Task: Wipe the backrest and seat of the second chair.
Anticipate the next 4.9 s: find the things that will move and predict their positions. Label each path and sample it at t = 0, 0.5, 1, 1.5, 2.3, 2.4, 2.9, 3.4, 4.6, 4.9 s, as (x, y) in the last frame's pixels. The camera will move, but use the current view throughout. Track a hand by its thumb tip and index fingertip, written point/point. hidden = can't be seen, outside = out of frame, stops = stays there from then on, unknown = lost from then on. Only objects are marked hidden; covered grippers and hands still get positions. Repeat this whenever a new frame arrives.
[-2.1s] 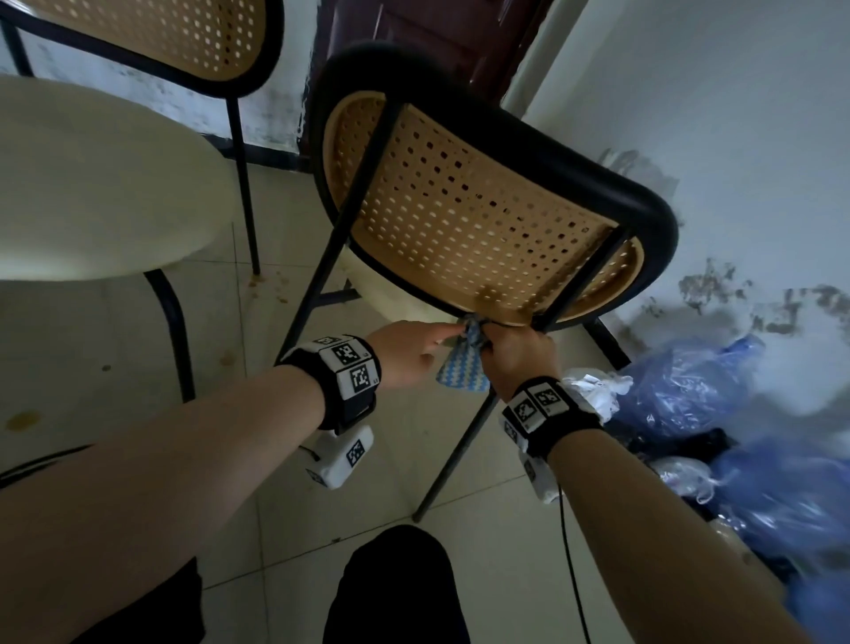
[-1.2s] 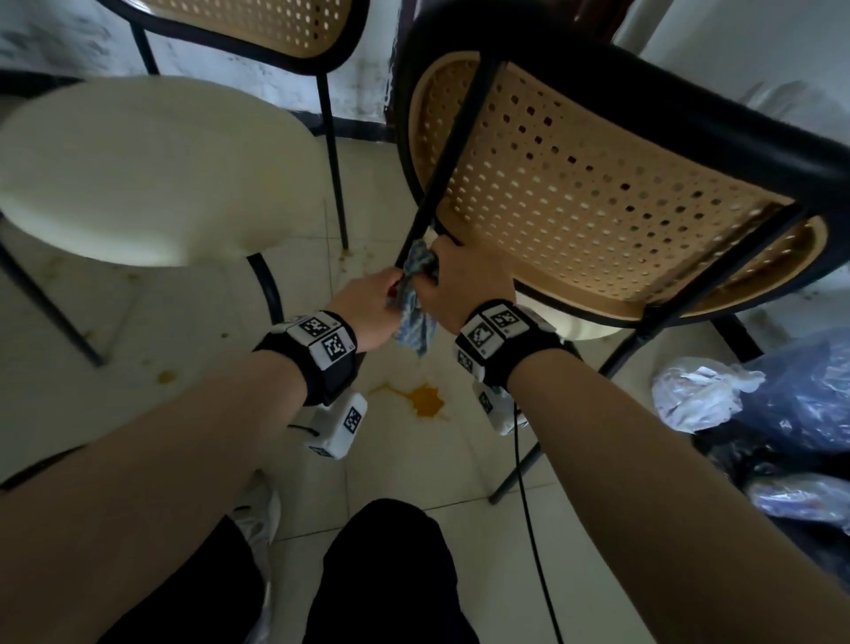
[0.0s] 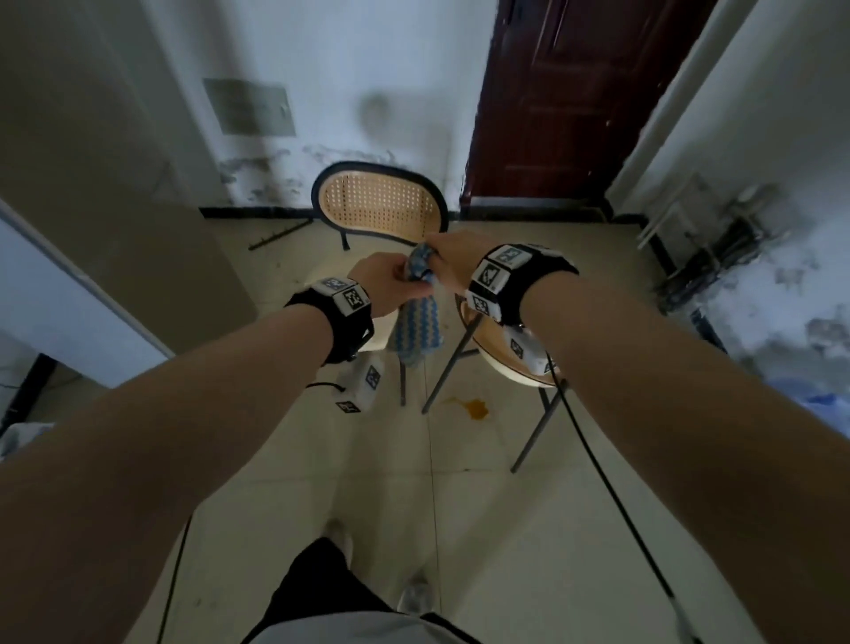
blue zigzag-patterned cleaning cloth: (417, 312) (293, 243) (233, 265) (227, 171) (236, 130) (248, 131) (308, 95) (401, 123) (408, 177) (430, 187)
left hand: (431, 288)/(416, 287) (305, 190)/(275, 210) (238, 226)/(243, 223) (221, 166)/(223, 165) (236, 108)/(242, 115) (244, 105)/(251, 113) (313, 71)/(312, 78) (384, 93)/(386, 96) (424, 178)/(424, 174) (442, 190)/(439, 186)
right hand: (431, 253)/(434, 254) (332, 207)/(332, 205) (234, 223)/(250, 210) (238, 155)/(244, 157) (238, 100)/(241, 97) (233, 101)/(247, 100) (309, 82)/(319, 87) (415, 112)/(414, 113) (395, 165)/(393, 175) (426, 176)/(426, 190)

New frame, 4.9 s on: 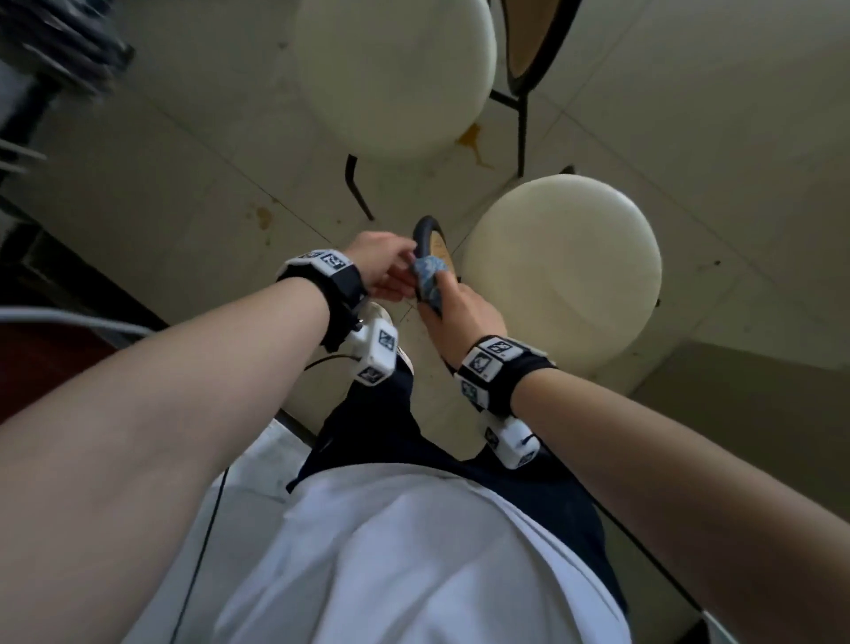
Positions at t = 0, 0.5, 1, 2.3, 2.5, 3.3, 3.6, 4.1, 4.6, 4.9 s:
blue zigzag-patterned cleaning cloth: (429, 277) (414, 254) (399, 213) (437, 206) (436, 207) (424, 194) (440, 225) (402, 206) (389, 265) (398, 229)
left hand: (415, 250)/(413, 262) (384, 255)/(398, 255) (373, 257)/(391, 247) (430, 191)/(413, 210) (427, 188)/(413, 209) (426, 191)/(415, 214) (419, 192)/(414, 215) (393, 222)/(401, 227) (399, 253)/(415, 198) (386, 245)/(418, 201)
right hand: (420, 302)/(436, 283) (406, 280)/(410, 261) (405, 217)/(415, 209) (438, 213)/(435, 229) (435, 215)/(432, 234) (433, 194)/(427, 211) (444, 216)/(446, 234) (417, 201)/(402, 207) (398, 275)/(394, 257) (398, 230)/(415, 222)

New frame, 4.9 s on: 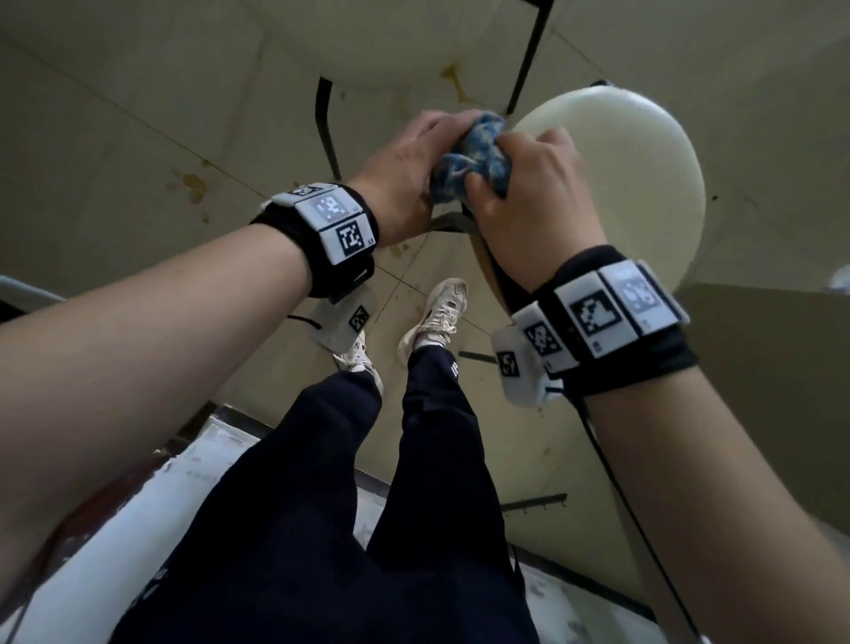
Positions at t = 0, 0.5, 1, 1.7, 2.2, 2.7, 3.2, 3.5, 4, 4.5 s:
blue zigzag-patterned cleaning cloth: (470, 162) (475, 180) (468, 177) (460, 172) (483, 260) (459, 152) (480, 303) (501, 334) (453, 180) (496, 293)
left hand: (430, 195)/(476, 120) (418, 208)/(480, 122) (408, 219)/(472, 138) (410, 239)/(462, 164) (410, 237)/(468, 159) (422, 226)/(451, 156) (426, 239)/(448, 149) (435, 230)/(442, 218) (426, 179)/(454, 228) (502, 217)/(487, 263)
right hand: (477, 162)/(493, 149) (474, 199)/(504, 191) (465, 196)/(490, 190) (466, 193)/(475, 179) (473, 283)/(511, 291) (466, 170)/(467, 184) (504, 342)/(487, 259) (521, 359)/(525, 285) (452, 190)/(458, 184) (497, 326)/(516, 307)

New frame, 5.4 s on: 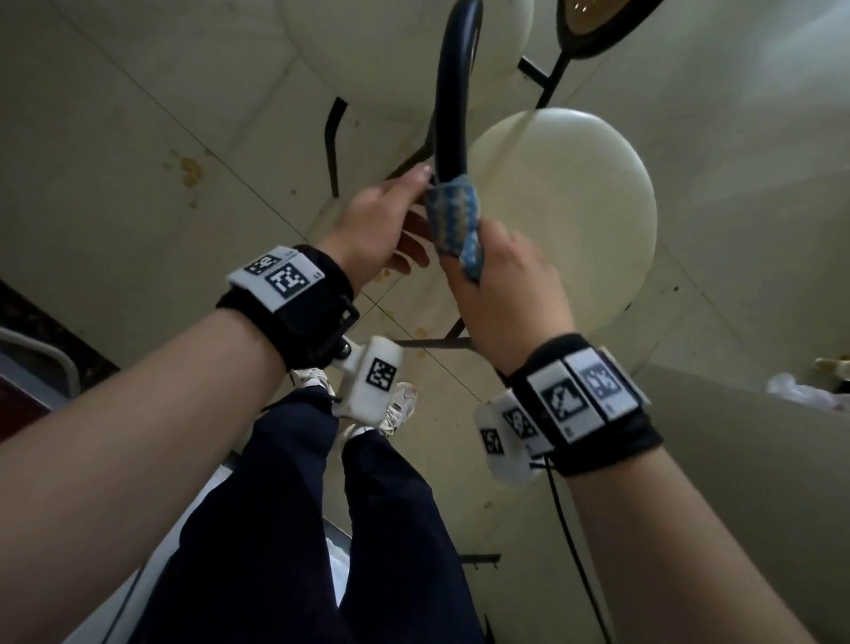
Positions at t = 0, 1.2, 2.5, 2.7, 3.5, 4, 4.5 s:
blue zigzag-patterned cleaning cloth: (454, 223) (484, 317) (491, 329) (480, 296) (491, 326) (479, 337) (490, 352)
left hand: (427, 165)/(439, 215) (465, 146)/(465, 189) (495, 268)/(478, 274) (480, 256)/(483, 283) (497, 263)/(482, 295) (505, 255)/(490, 280) (504, 264)/(484, 302)
right hand: (447, 252)/(463, 233) (471, 333)/(489, 310) (486, 348)/(511, 311) (480, 319)/(507, 277) (473, 359)/(514, 296) (477, 347)/(503, 283) (481, 371)/(512, 304)

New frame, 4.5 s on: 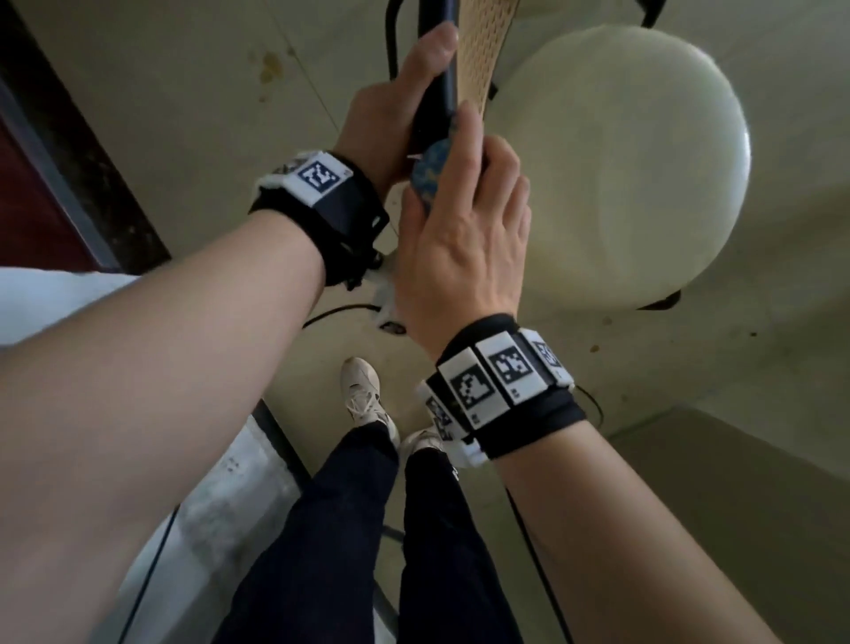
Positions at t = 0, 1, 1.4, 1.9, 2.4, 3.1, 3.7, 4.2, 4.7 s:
blue zigzag-patterned cleaning cloth: (430, 171) (480, 363) (483, 343) (496, 273) (503, 291) (516, 313) (514, 145) (486, 86) outside
left hand: (474, 41)/(449, 124) (464, 160)/(459, 187) (495, 220)/(463, 201) (490, 218)/(462, 200) (492, 218)/(460, 196) (493, 221)/(455, 202) outside/(459, 71) outside outside
right hand: (410, 190)/(474, 111) (494, 326)/(497, 338) (503, 349)/(499, 308) (497, 264)/(486, 272) (522, 315)/(493, 299) (538, 285)/(535, 259) (546, 143)/(527, 113) (483, 59)/(492, 45) outside

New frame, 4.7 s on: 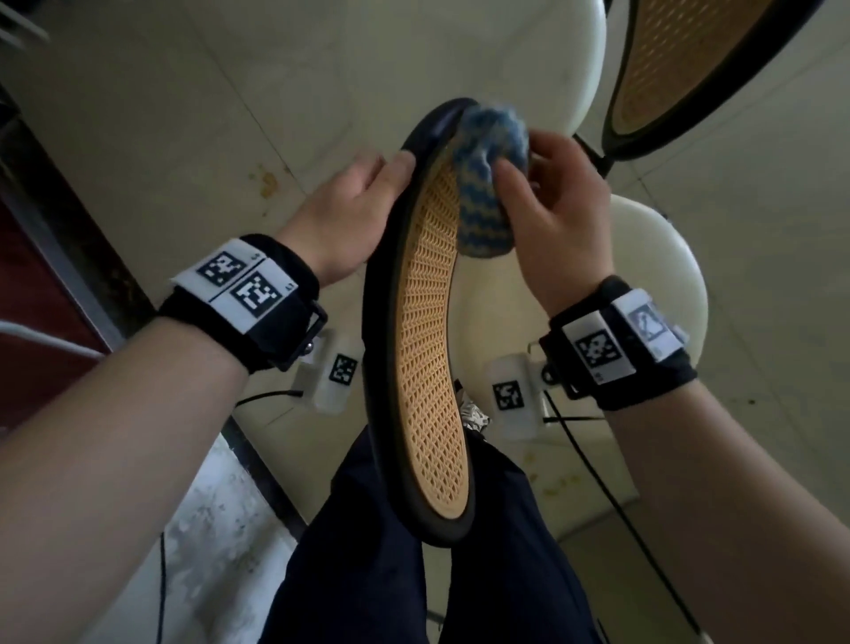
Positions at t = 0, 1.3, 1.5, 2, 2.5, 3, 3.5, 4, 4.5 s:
blue zigzag-patterned cleaning cloth: (486, 178) (476, 160) (445, 184) (451, 176) (469, 192) (423, 260) (470, 206) (457, 195) (432, 220)
left hand: (409, 150)/(410, 188) (405, 154)/(419, 206) (400, 151)/(423, 188) (401, 151)/(421, 187) (402, 153)/(419, 204) (400, 152)/(408, 203) stops
right hand: (498, 163)/(507, 146) (485, 149)/(469, 156) (454, 178)/(439, 177) (468, 175)/(450, 174) (478, 184)/(463, 176) (433, 249)/(414, 242) (483, 199)/(470, 210) (465, 184)/(449, 189) (444, 208)/(433, 207)

